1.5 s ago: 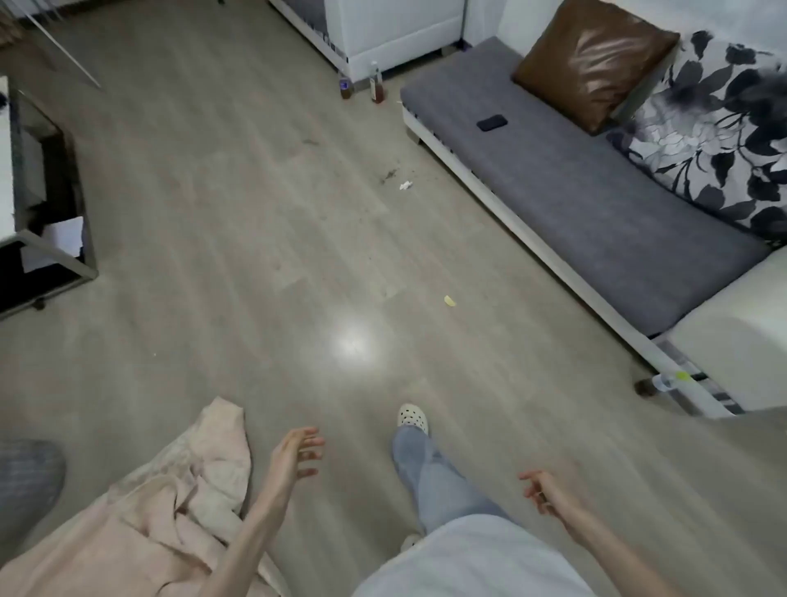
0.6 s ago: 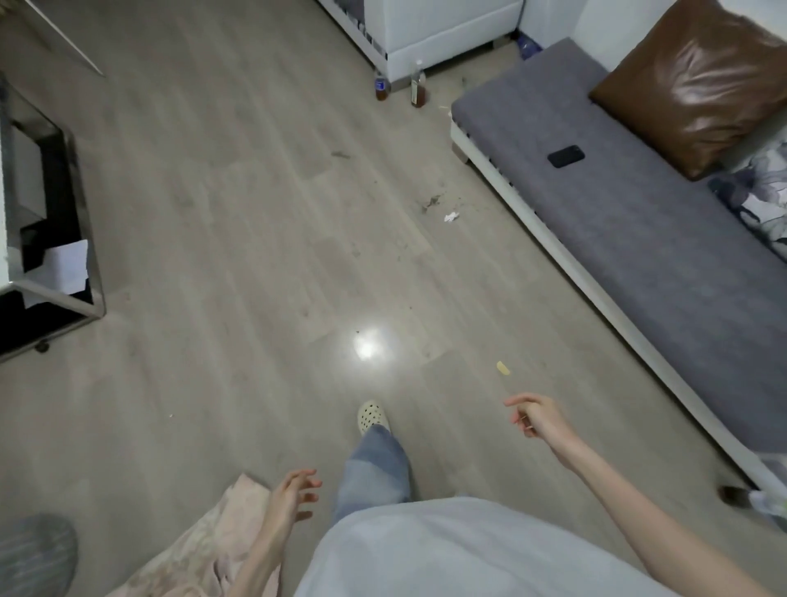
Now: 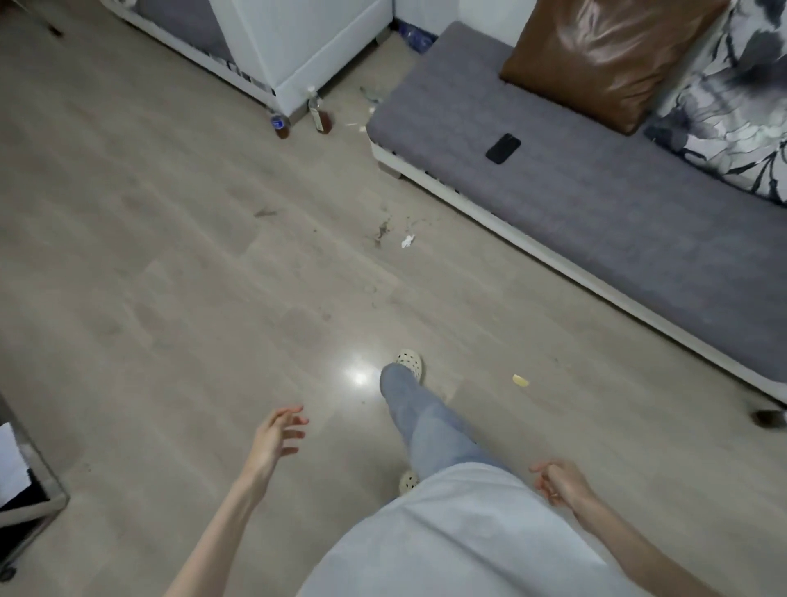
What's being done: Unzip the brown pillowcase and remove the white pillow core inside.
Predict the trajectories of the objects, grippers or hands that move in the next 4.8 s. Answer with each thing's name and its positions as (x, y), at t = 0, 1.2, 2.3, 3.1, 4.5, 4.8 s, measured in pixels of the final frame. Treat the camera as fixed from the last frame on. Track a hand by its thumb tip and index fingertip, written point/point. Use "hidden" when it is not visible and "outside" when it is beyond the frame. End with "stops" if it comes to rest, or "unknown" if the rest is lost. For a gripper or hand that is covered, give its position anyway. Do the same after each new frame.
brown leather pillowcase: (605, 52) (605, 52) (605, 52) (588, 52) (573, 88) (573, 111)
left hand: (290, 419)/(302, 412) (314, 118)/(322, 122) (489, 17)/(495, 19) outside (547, 12)/(547, 10) (531, 41)/(551, 29)
right hand: (553, 480)/(534, 478) (454, 201)/(448, 201) (566, 70)/(558, 65) outside (593, 20)/(592, 18) (571, 50)/(571, 52)

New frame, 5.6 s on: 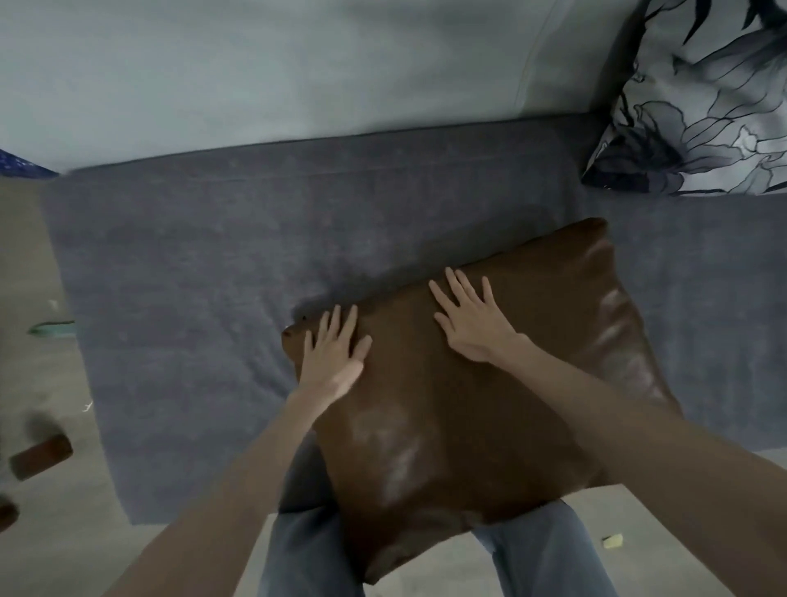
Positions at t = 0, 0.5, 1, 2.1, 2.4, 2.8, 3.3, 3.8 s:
brown leather pillowcase: (473, 400) (459, 394) (478, 401) (232, 379) (160, 384) (129, 392) (151, 393) (203, 382)
left hand: (366, 335)/(353, 306) (355, 315)/(355, 324) (360, 273)/(362, 283) (10, 353)/outside outside/(15, 336) outside (5, 332)/(17, 355) outside/(19, 343)
right hand: (437, 312)/(434, 280) (410, 291)/(420, 280) (443, 250)/(445, 254) (180, 315)/(189, 268) (102, 315)/(114, 268) outside/(11, 306) outside (59, 318)/(45, 315)

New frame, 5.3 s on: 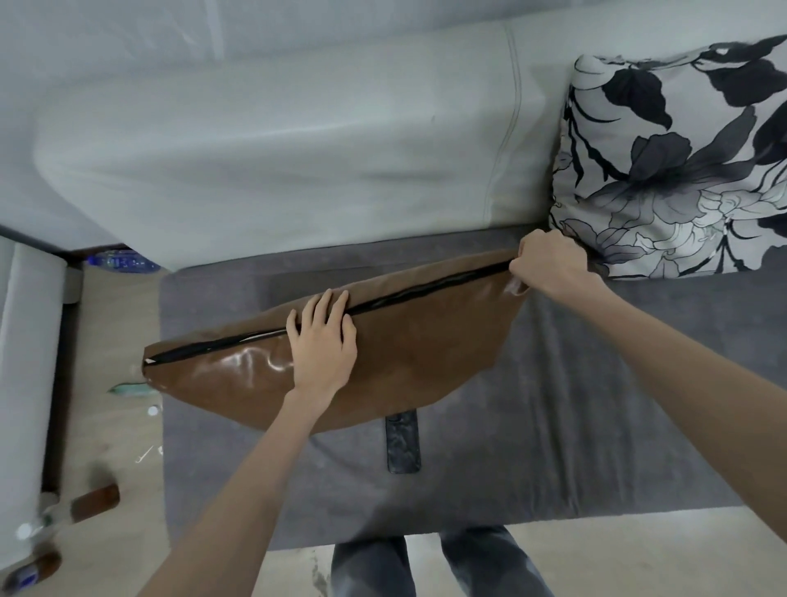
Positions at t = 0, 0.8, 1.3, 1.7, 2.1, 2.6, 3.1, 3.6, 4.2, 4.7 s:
brown leather pillowcase: (369, 351) (318, 332) (298, 341) (330, 368) (347, 396) (343, 403) (339, 401) (323, 394) (319, 389) (329, 406)
white pillow core: hidden (330, 277) (295, 304) (318, 330) (331, 343) (322, 348) (330, 351) (322, 347) (318, 335) (277, 345)
left hand: (344, 317)/(341, 297) (193, 342)/(211, 327) (181, 326)/(180, 354) (231, 395)/(203, 333) (233, 405)/(217, 352) (382, 365)/(379, 302) (430, 359)/(425, 299) (484, 314)/(485, 300) (414, 317)/(430, 302) (328, 326)/(352, 314)
right hand: (524, 267)/(527, 264) (254, 313)/(249, 312) (264, 334)/(262, 339) (285, 379)/(272, 331) (379, 357)/(350, 292) (420, 368)/(397, 302) (484, 349)/(489, 300) (495, 344)/(490, 288) (483, 333)/(470, 295) (468, 333)/(460, 300)

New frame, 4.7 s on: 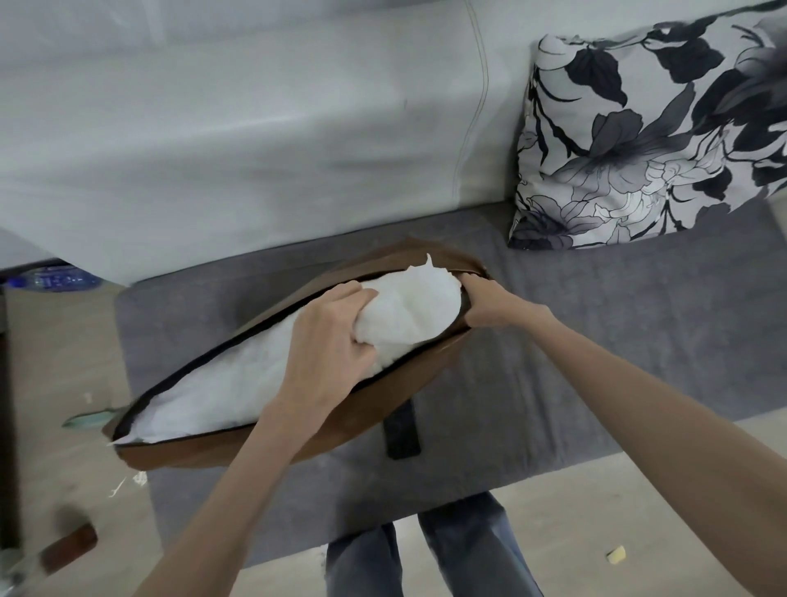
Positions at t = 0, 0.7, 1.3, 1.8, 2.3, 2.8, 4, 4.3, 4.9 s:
brown leather pillowcase: (338, 406) (313, 405) (338, 393) (345, 412) (333, 431) (320, 454) (321, 416) (339, 413) (361, 446)
white pillow core: (301, 357) (282, 314) (298, 311) (304, 342) (285, 360) (245, 389) (188, 270) (226, 281) (258, 289)
left hand: (351, 331)/(373, 315) (342, 324)/(333, 241) (396, 327)/(394, 303) (388, 346)/(395, 348) (332, 367)/(352, 370) (291, 392)/(317, 394) (298, 277)/(269, 243) (273, 280)/(281, 256) (265, 237)/(261, 214)
right hand: (467, 317)/(453, 285) (393, 333)/(395, 286) (402, 351)/(413, 299) (410, 371)/(436, 317) (407, 385)/(425, 328) (419, 383)/(426, 338) (308, 303)/(315, 318) (337, 348)/(359, 311) (394, 409)/(411, 366)

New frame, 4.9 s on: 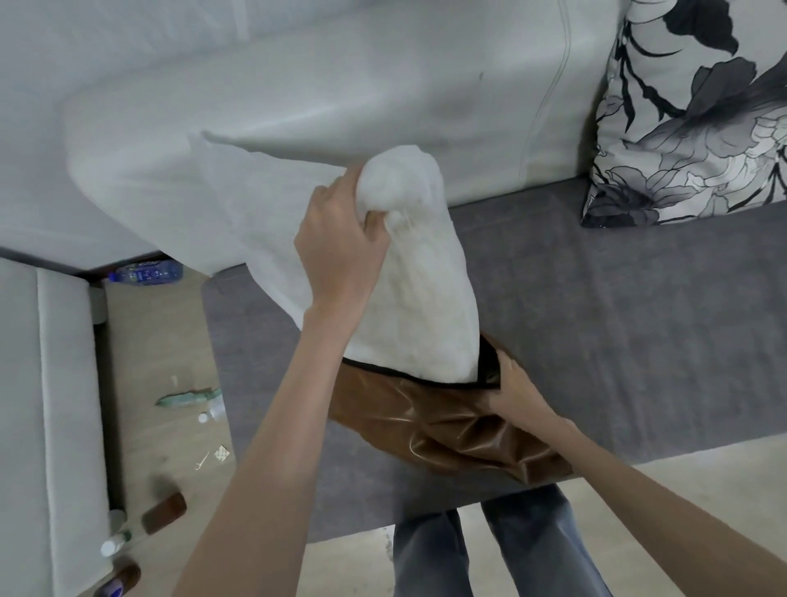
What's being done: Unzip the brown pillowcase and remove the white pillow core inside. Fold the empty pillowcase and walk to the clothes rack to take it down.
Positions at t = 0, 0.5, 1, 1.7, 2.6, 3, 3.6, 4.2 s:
brown leather pillowcase: (443, 425) (430, 417) (407, 338) (714, 335) (678, 265) (615, 267) (624, 265) outside
white pillow core: (363, 259) (333, 225) (254, 110) (365, 251) (317, 254) (334, 296) (379, 233) (410, 239)
left hand: (371, 206)/(366, 184) (360, 162)/(356, 165) outside (24, 208)/(48, 224) (378, 224)/(387, 199) (378, 268)/(372, 263) (450, 227)/(468, 187) (530, 276)/(516, 244)
right hand: (476, 388)/(490, 346) (409, 358)/(446, 292) (466, 230)/(465, 245) (608, 138)/(586, 124) (448, 189)/(425, 190) (549, 224)/(552, 181) (639, 290)/(643, 293) outside/(767, 209)

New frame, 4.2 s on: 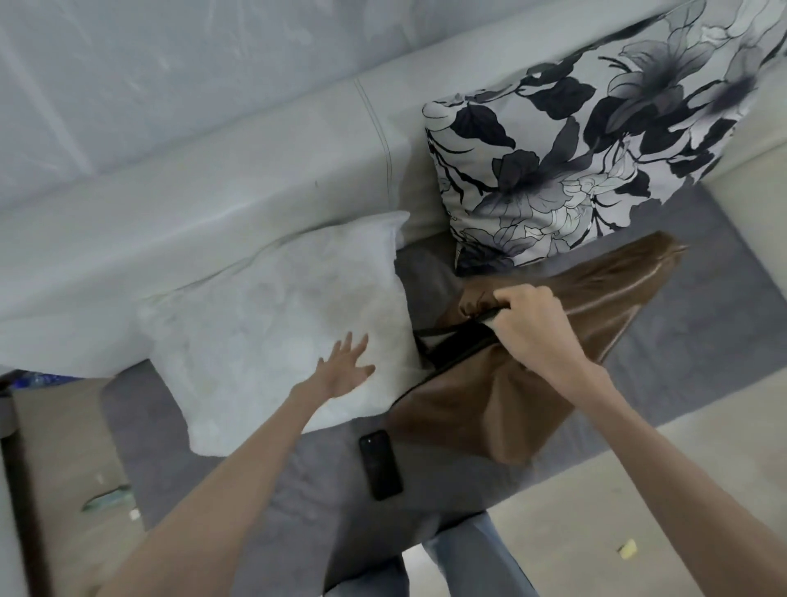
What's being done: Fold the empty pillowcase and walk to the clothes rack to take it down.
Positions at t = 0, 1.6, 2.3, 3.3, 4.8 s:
brown leather pillowcase: (523, 369) outside outside (166, 400) (278, 405)
left hand: (372, 365)/(364, 332) outside outside outside (152, 394)/(140, 409)
right hand: (505, 323)/(484, 329) (615, 500)/(565, 456) (553, 499)/(564, 472) (538, 337)/(521, 299) (264, 359)/(249, 323)

